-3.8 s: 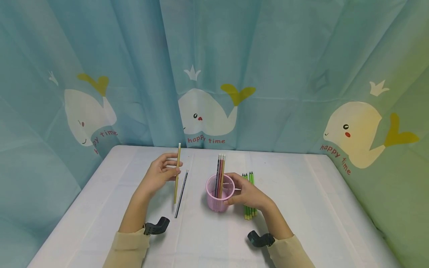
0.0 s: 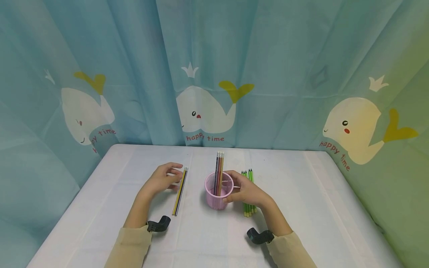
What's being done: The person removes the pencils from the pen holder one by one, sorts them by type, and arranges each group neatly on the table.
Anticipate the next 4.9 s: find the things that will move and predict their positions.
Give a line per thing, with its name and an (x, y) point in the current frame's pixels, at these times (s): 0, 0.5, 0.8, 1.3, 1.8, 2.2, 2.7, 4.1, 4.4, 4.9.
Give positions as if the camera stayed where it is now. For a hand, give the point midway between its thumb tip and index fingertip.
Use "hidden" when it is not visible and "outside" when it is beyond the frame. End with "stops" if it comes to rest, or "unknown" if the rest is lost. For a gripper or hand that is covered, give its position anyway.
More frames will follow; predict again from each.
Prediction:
dark blue striped pencil: (217, 175) (217, 175) (217, 175) (217, 175) (217, 175) (214, 174) (212, 172) (202, 165) (198, 161) (194, 157)
left hand: (182, 172) (200, 173) (211, 177) (218, 182) (218, 179) (216, 178) (214, 174) (201, 161) (197, 159) (192, 157)

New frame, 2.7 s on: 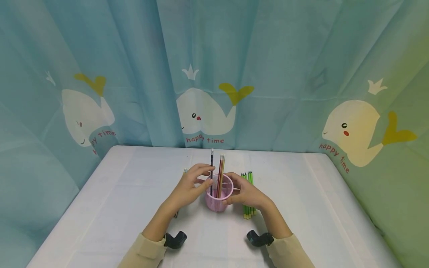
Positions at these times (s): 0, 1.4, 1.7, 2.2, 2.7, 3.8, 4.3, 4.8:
dark blue striped pencil: (212, 173) (202, 166) (198, 163) (194, 159) (190, 164) (182, 166) (176, 166) (174, 172)
left hand: (214, 176) (201, 163) (197, 161) (192, 159) (190, 160) (178, 155) (172, 155) (173, 160)

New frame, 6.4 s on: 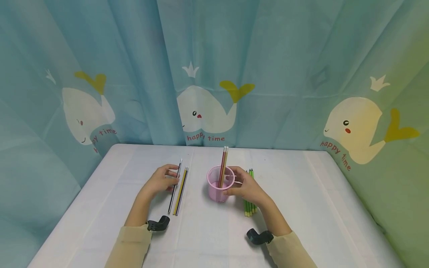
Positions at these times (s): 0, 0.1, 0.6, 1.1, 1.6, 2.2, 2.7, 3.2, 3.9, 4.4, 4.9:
red striped pencil: (222, 168) (222, 168) (222, 168) (222, 168) (222, 168) (222, 168) (222, 168) (213, 172) (208, 170) (204, 167) (198, 164)
left hand: (178, 174) (179, 176) (180, 180) (180, 178) (188, 168) (209, 174) (219, 180) (217, 178) (210, 172) (206, 167) (203, 163)

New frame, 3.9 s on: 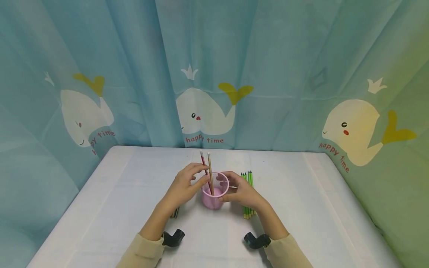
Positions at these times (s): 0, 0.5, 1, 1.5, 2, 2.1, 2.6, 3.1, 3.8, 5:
red striped pencil: (206, 173) (202, 170) (200, 167) (201, 166) (199, 166) (198, 166) (194, 164) (185, 161) (171, 163) (171, 176)
left hand: (209, 174) (204, 169) (202, 165) (201, 165) (198, 164) (197, 164) (188, 159) (181, 153) (168, 152) (172, 164)

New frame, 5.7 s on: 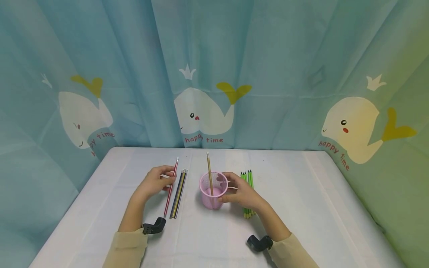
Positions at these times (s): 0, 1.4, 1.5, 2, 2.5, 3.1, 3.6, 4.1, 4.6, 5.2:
left hand: (174, 174) (175, 181) (175, 181) (176, 177) (184, 167) (204, 171) (212, 176) (212, 176) (211, 173) (206, 167)

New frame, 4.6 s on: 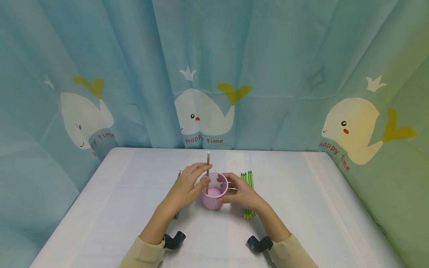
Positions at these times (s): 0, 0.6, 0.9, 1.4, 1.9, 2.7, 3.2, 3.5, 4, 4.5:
yellow striped pencil: (208, 173) (204, 170) (199, 165) (194, 163) (182, 164) (168, 164) (165, 169) (165, 172) (166, 180) (168, 186)
left hand: (211, 174) (207, 168) (201, 164) (194, 161) (184, 160) (167, 152) (166, 155) (167, 158) (168, 164) (170, 169)

